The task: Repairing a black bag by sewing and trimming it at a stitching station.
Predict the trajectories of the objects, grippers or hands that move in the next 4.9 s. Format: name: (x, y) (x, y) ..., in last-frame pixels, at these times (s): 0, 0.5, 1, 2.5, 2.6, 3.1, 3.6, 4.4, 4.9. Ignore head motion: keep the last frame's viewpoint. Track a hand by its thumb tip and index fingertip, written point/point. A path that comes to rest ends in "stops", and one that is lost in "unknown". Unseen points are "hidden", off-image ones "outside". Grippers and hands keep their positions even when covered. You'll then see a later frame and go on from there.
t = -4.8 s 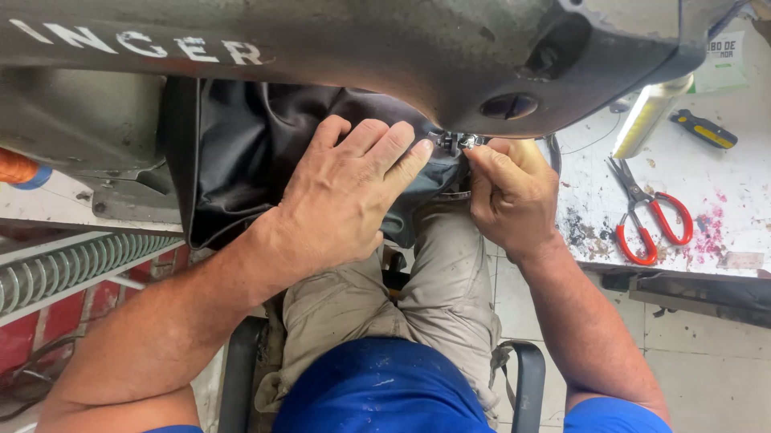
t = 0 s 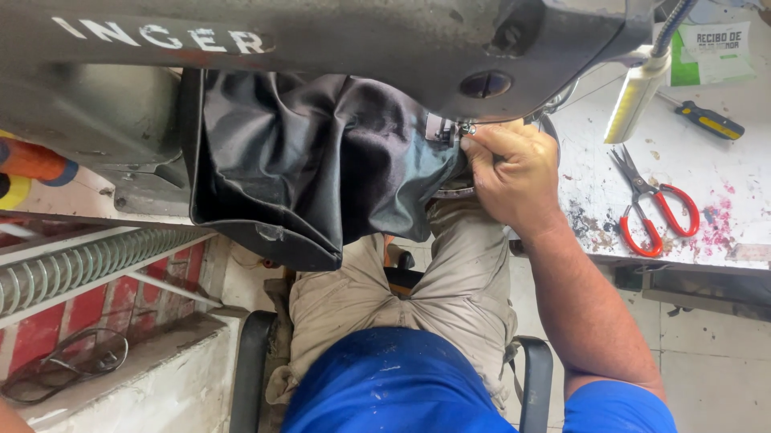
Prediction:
black bag with brown straps: (319, 162) (318, 162) (318, 165) (367, 204) (353, 203) (354, 201) (383, 215) (376, 195) (378, 195)
right hand: (469, 138)/(464, 144) (470, 136)/(479, 154) (481, 170)/(492, 156) (465, 137)/(475, 147) (463, 136)/(465, 141) (474, 137)/(472, 135) (453, 150)/(446, 101) (459, 143)/(460, 102) (459, 141)/(461, 99)

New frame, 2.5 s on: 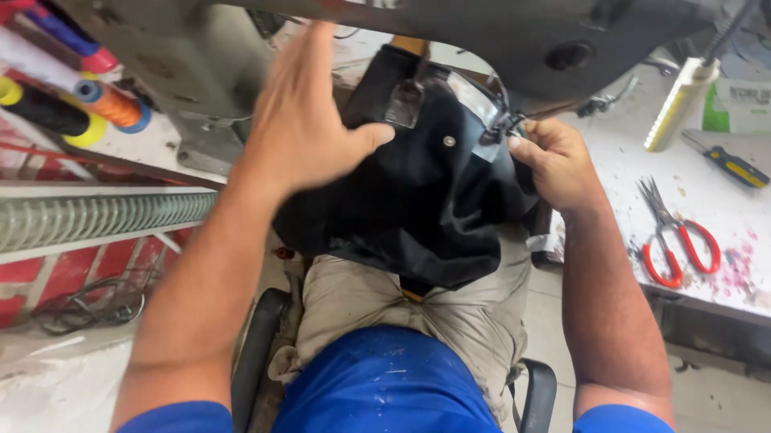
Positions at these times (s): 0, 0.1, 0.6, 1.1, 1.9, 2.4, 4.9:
black bag with brown straps: (410, 186) (400, 181) (405, 176) (429, 192) (425, 173) (428, 173) (406, 158)
left hand: (390, 136)/(349, 36) (383, 134)/(373, 67) (384, 120)/(430, 66) (474, 123)/(498, 86) (480, 148)/(461, 127) (480, 147)/(445, 125) unknown
right hand: (508, 141)/(516, 151) (506, 139)/(507, 144) (519, 138)/(516, 137) (500, 145)/(499, 102) (504, 141)/(510, 105) (505, 139)/(512, 103) (501, 116)/(512, 93)

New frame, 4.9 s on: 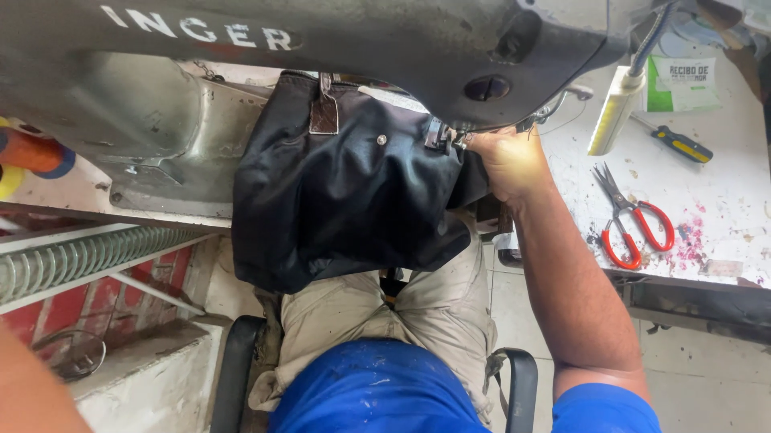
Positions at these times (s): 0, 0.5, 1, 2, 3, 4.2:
black bag with brown straps: (355, 183) (356, 182) (368, 201) (401, 243) (415, 217) (420, 222)
right hand: (449, 128)/(457, 104) (453, 133)/(459, 106) (483, 173)/(498, 174) (466, 163)/(461, 153) (467, 153)/(461, 149) (468, 145)/(464, 149)

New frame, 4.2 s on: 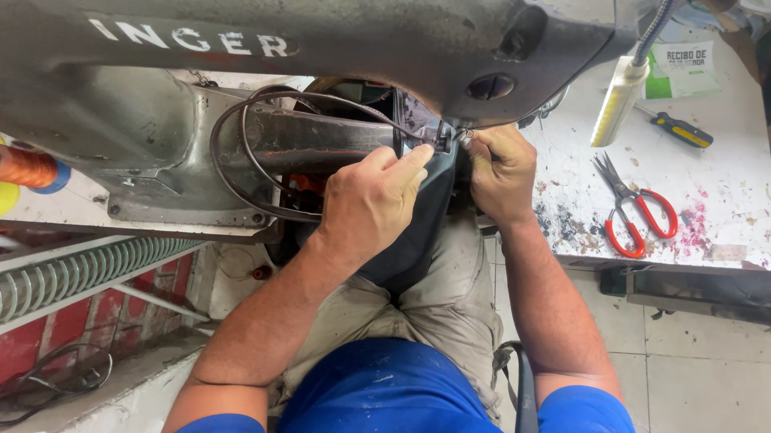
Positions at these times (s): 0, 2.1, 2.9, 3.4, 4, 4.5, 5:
black bag with brown straps: (419, 216) (385, 210) (382, 211) (384, 209) (382, 223) (417, 204) (392, 193)
right hand: (464, 137)/(461, 141) (445, 162)/(454, 135) (445, 161)/(453, 135) (444, 160)/(453, 133) (425, 187)/(468, 142) (472, 161)/(465, 157) (364, 208)/(446, 172)

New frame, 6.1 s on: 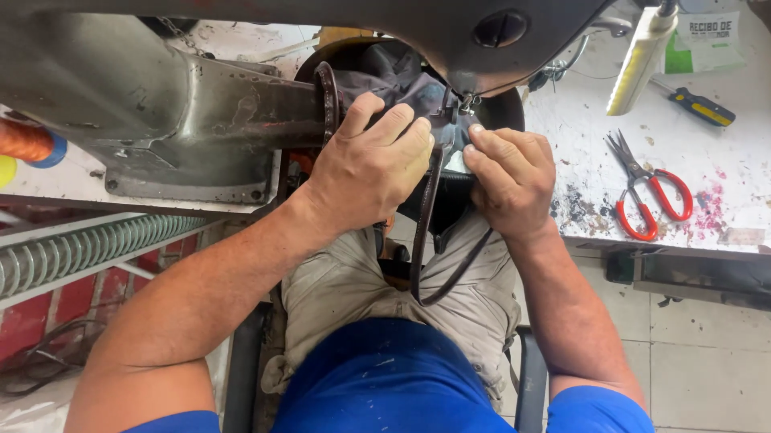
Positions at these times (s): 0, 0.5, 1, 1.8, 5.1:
left hand: (418, 134)/(420, 148) (417, 142)/(431, 142) (419, 141)/(433, 143) (417, 130)/(433, 130) (77, 117)/(33, 142)
right hand: (475, 160)/(468, 157) (470, 153)/(465, 161) (475, 153)/(468, 160) (476, 147)/(467, 149) (472, 143)/(472, 133)

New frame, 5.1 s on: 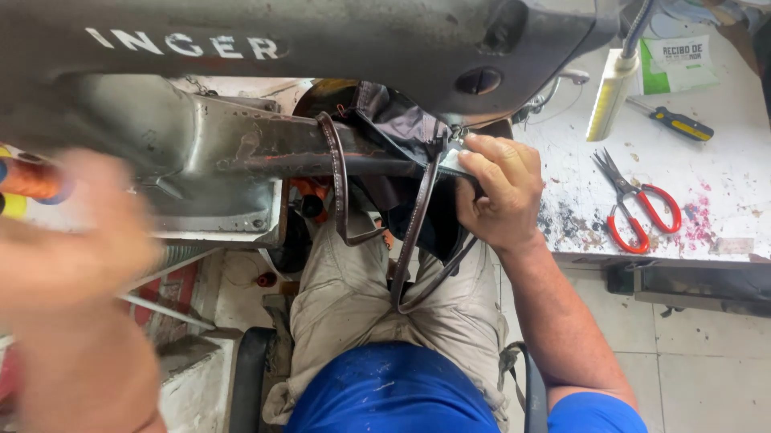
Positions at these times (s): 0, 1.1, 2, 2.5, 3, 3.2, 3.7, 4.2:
black bag with brown straps: (416, 180) (421, 192) (398, 218) (382, 218) (371, 226) (367, 229) (367, 221) (373, 221)
left hand: (86, 165)/(45, 191) (380, 118)/(395, 113) (376, 196)/(388, 177) (372, 126)/(353, 134) unknown
right hand: (463, 169)/(462, 160) (453, 202)/(468, 179) (422, 104)/(419, 107) (461, 126)/(507, 141) (454, 153)/(476, 133) (452, 152)/(475, 138) (449, 154)/(472, 122) (450, 153)/(463, 131)

